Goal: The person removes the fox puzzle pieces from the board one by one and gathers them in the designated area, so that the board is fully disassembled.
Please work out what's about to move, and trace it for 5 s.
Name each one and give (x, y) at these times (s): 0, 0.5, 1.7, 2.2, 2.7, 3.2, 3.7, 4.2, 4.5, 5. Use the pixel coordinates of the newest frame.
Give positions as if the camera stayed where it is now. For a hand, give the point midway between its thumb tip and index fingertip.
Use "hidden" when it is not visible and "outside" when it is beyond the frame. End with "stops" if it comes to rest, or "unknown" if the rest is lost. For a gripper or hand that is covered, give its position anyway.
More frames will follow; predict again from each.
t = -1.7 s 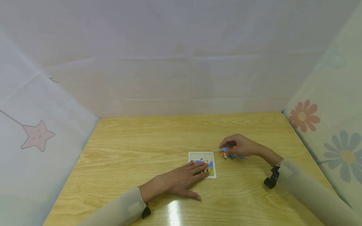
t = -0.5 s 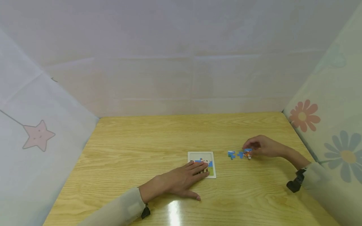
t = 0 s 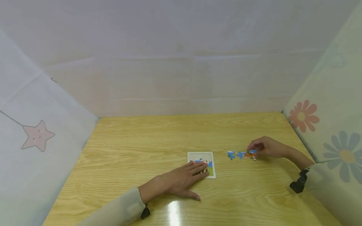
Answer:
right hand: (243, 154) (245, 154) (242, 152) (229, 150) (213, 153) (199, 155) (192, 158) (189, 160) stops

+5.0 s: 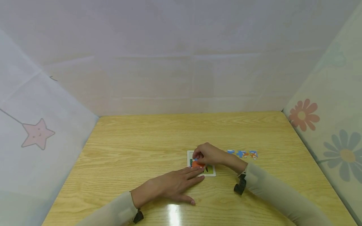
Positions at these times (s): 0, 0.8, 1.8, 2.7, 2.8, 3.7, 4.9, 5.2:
orange puzzle piece with dark green edge: (195, 163) (195, 162) (195, 162) (201, 158) (202, 158) (219, 160) (233, 163) (234, 163)
right hand: (188, 161) (188, 161) (188, 160) (193, 156) (196, 156) (212, 157) (227, 162) (228, 162)

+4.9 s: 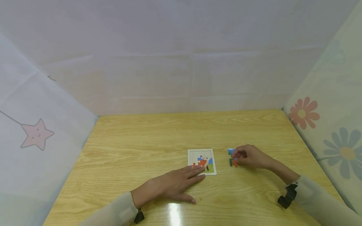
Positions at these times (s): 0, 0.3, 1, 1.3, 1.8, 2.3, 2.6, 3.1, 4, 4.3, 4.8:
right hand: (228, 161) (229, 161) (229, 161) (228, 161) (217, 159) (203, 156) (199, 156) (196, 158) stops

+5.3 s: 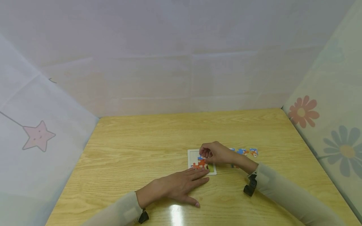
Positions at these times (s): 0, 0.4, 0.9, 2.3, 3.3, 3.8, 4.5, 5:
orange and blue fox body puzzle piece: (201, 161) (201, 161) (203, 160) (228, 161) (243, 164) (247, 164) stops
right hand: (195, 158) (194, 158) (196, 156) (221, 157) (237, 159) (240, 160) (239, 159) (230, 156)

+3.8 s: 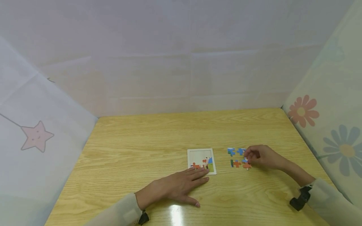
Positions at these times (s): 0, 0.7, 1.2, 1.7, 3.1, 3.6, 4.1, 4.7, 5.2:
right hand: (240, 160) (239, 159) (230, 155) (218, 154) (201, 158) stops

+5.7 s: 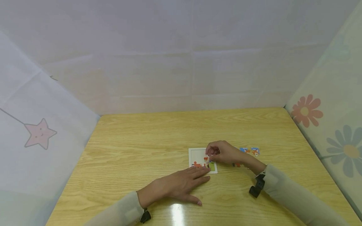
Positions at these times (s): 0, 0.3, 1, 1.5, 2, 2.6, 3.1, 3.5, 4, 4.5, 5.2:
puzzle piece with white fox chest and blue edge: (209, 159) (210, 159) (219, 159) (227, 160) (236, 159) (247, 158) (254, 159) (257, 160) stops
right hand: (201, 157) (202, 157) (211, 157) (219, 158) (229, 159) (240, 157) (246, 157) (249, 159) (251, 161) (251, 161) (246, 158)

